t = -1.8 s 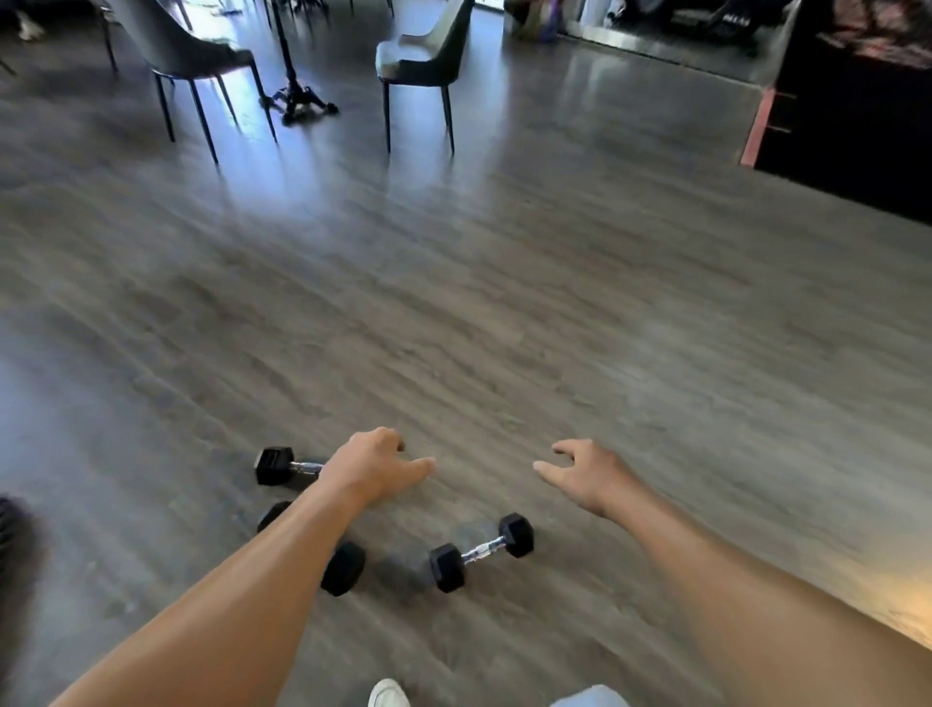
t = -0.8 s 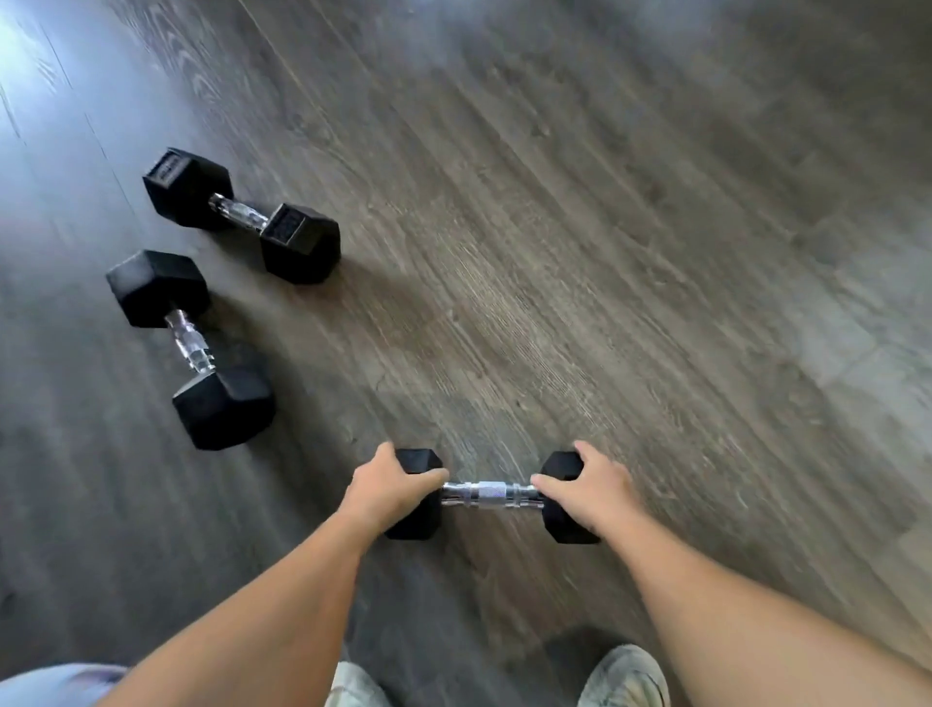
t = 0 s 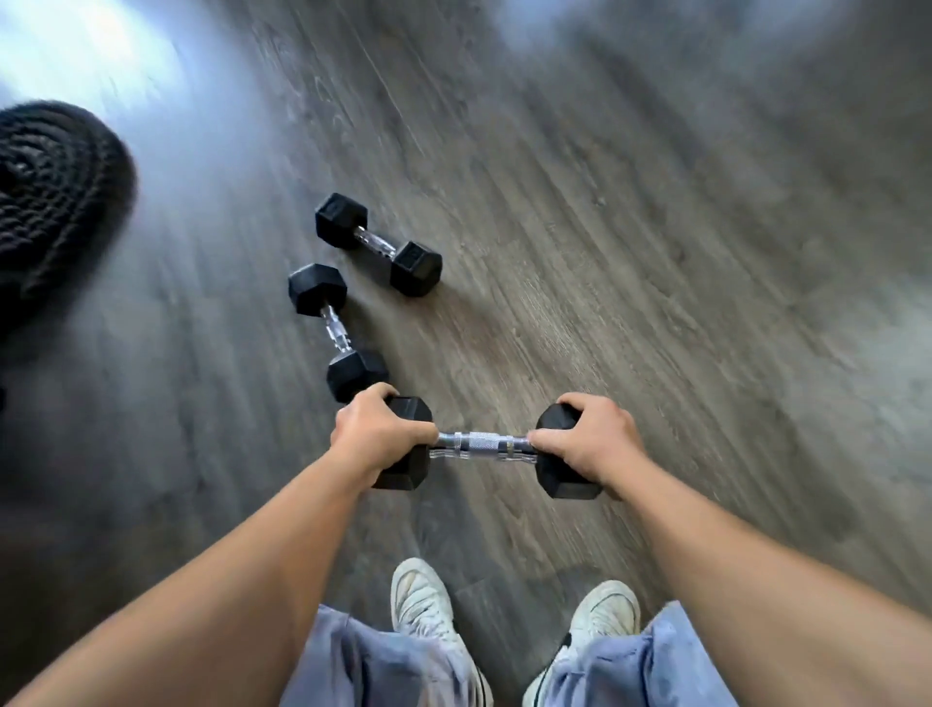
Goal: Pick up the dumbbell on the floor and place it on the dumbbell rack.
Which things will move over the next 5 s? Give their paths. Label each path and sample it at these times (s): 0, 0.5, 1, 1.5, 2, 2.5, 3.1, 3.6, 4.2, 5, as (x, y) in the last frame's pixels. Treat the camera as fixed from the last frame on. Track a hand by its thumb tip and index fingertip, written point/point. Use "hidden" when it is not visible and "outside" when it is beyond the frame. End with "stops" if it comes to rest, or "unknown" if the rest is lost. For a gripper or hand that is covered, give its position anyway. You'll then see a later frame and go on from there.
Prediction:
black hex dumbbell, size 15: (484, 445) hidden hidden hidden outside outside outside stops

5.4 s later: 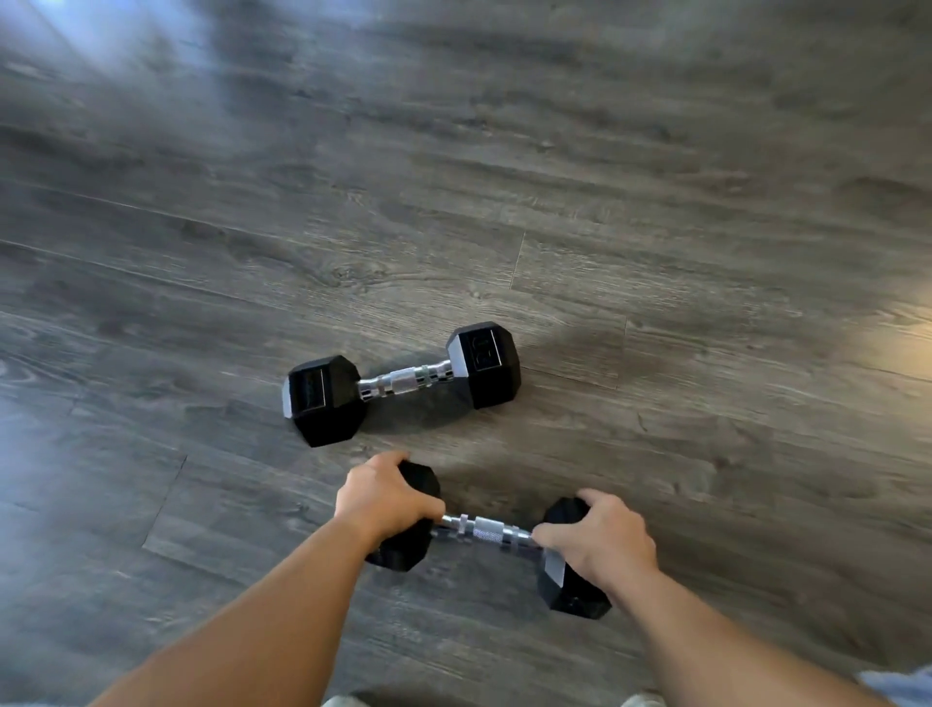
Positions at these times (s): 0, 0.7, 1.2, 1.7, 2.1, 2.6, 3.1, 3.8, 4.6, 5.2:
black hex dumbbell, size 20: (403, 382) (403, 382) (403, 382) (403, 382) (403, 382) (403, 382) (403, 382) (403, 382) (404, 378) outside

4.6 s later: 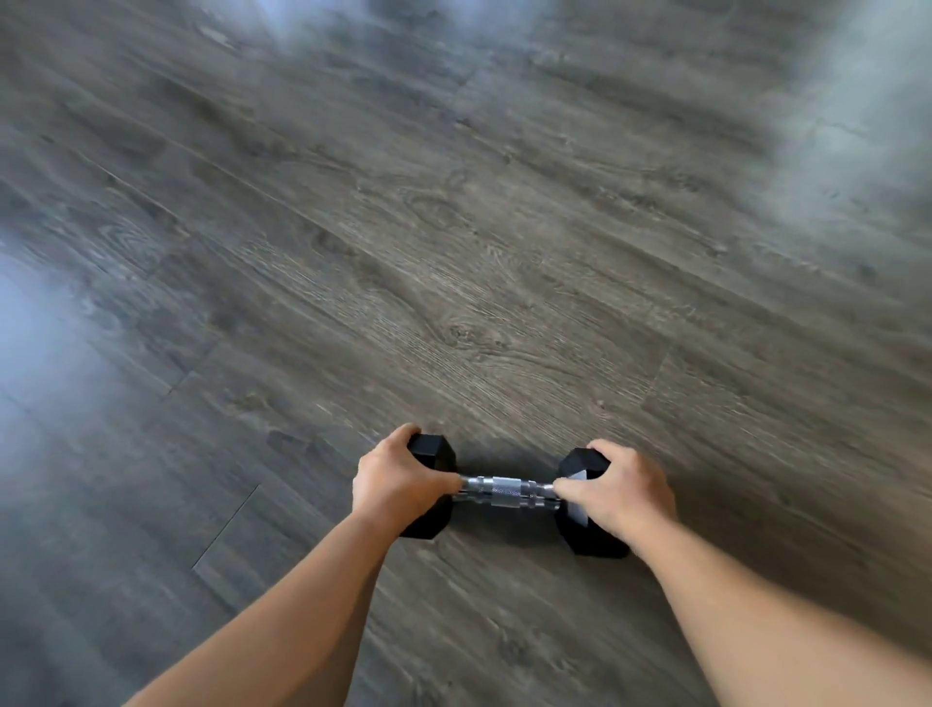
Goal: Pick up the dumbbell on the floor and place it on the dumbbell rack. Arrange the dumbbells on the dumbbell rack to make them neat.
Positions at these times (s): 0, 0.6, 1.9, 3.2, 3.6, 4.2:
right hand: (556, 485)/(579, 476) outside/(364, 634) unknown

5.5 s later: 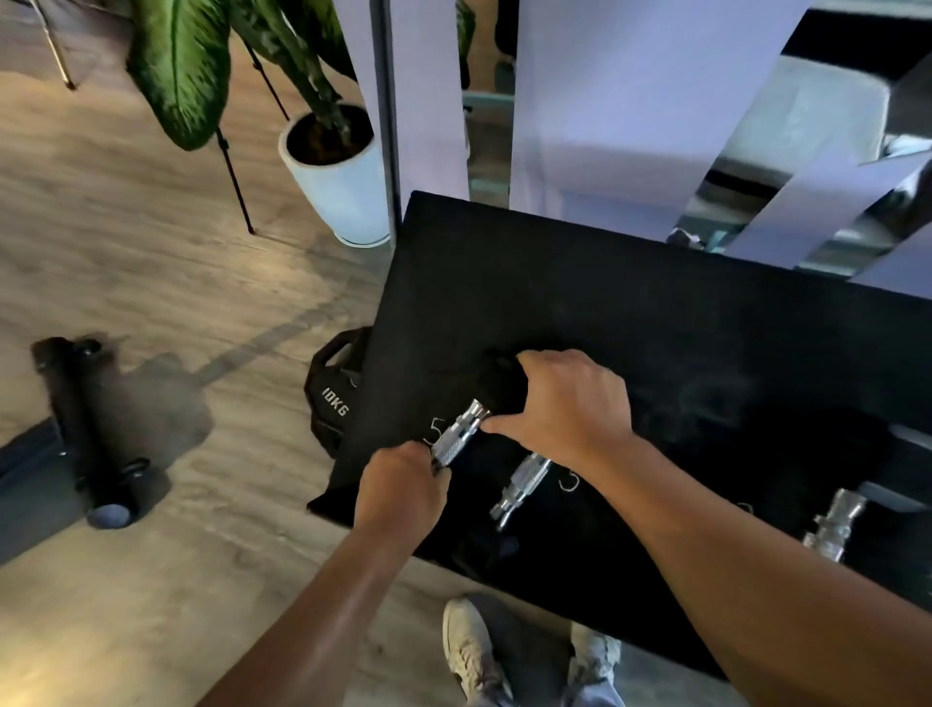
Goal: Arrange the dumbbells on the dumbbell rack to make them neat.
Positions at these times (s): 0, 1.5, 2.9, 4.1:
small black hex dumbbell, size 5: (457, 434) (459, 444) (478, 446) (507, 464)
small black hex dumbbell, size 5: (521, 487) (547, 475) stops
black hex dumbbell, size 10: (832, 531) (832, 531) (832, 531) (813, 550)
left hand: (446, 460)/(425, 469) (556, 504)/(521, 528) (479, 471)/(455, 492) (830, 596)/(788, 614)
right hand: (479, 419)/(526, 392) (544, 427)/(548, 348) (485, 395)/(493, 342) (876, 504)/(903, 420)

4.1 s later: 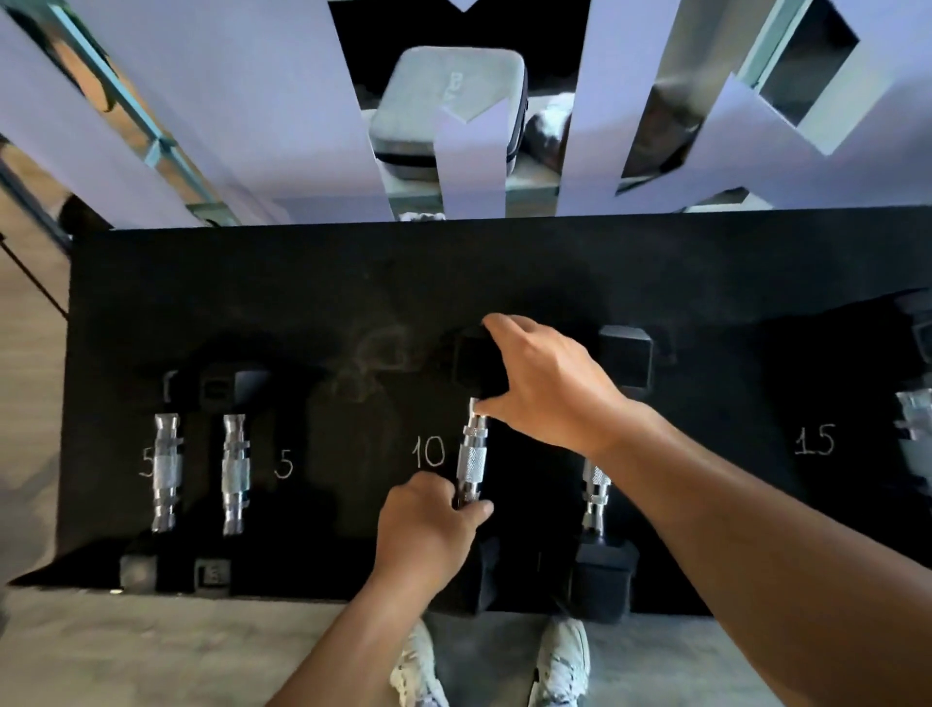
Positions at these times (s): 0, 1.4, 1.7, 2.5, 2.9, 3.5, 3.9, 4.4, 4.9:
black hex dumbbell, size 15: (920, 426) (920, 426) (920, 426) (920, 426) (920, 426) (920, 426) (920, 426) (920, 426) (931, 453)
left hand: (490, 495)/(459, 524) (599, 500)/(568, 520) (598, 499)/(573, 525) (604, 500)/(568, 528) (792, 487)/(728, 498) outside outside outside outside
right hand: (476, 401)/(486, 324) (578, 410)/(580, 328) (575, 413)/(583, 332) (578, 416)/(587, 323) (823, 366)/(835, 286) outside outside outside outside/(918, 282)

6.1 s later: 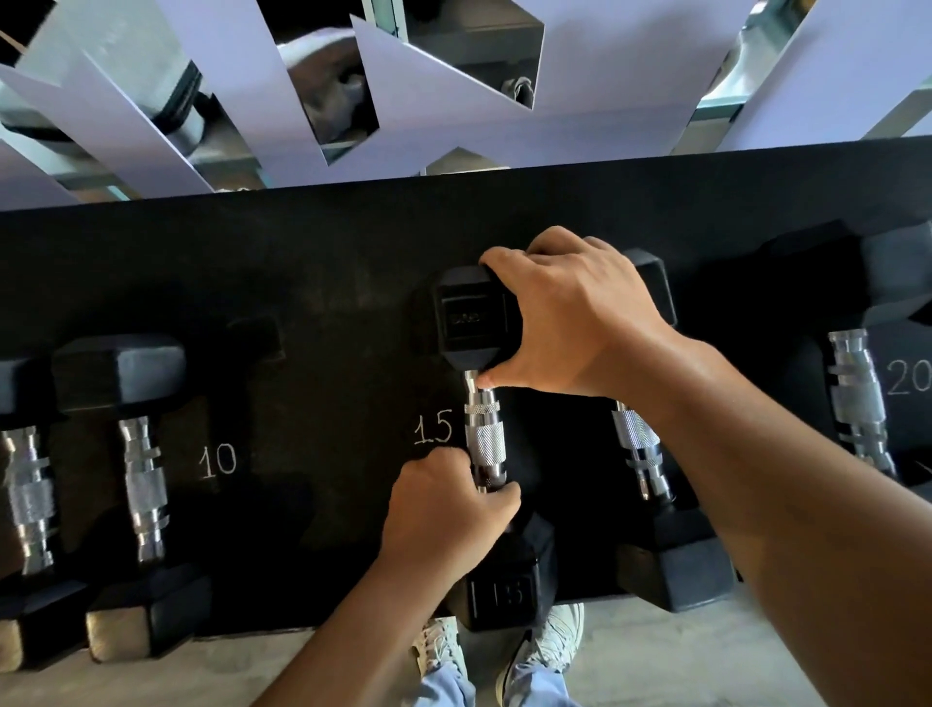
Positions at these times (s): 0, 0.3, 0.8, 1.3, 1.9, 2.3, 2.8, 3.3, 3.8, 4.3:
black hex dumbbell, size 15: (638, 439) (638, 439) (622, 432) stops
black hex dumbbell, size 20: (859, 402) (859, 402) (859, 402) (859, 402) (859, 402) (859, 402) (859, 402) (859, 402) (862, 401) (926, 396)
left hand: (511, 472)/(477, 501) (666, 478)/(589, 511) (637, 475)/(610, 500) (699, 460)/(635, 479) outside outside outside outside (909, 434)/(893, 470) outside
right hand: (476, 373)/(487, 287) (599, 370)/(592, 250) (595, 376)/(602, 254) (684, 371)/(683, 246) outside outside outside outside (886, 328)/(855, 222) outside

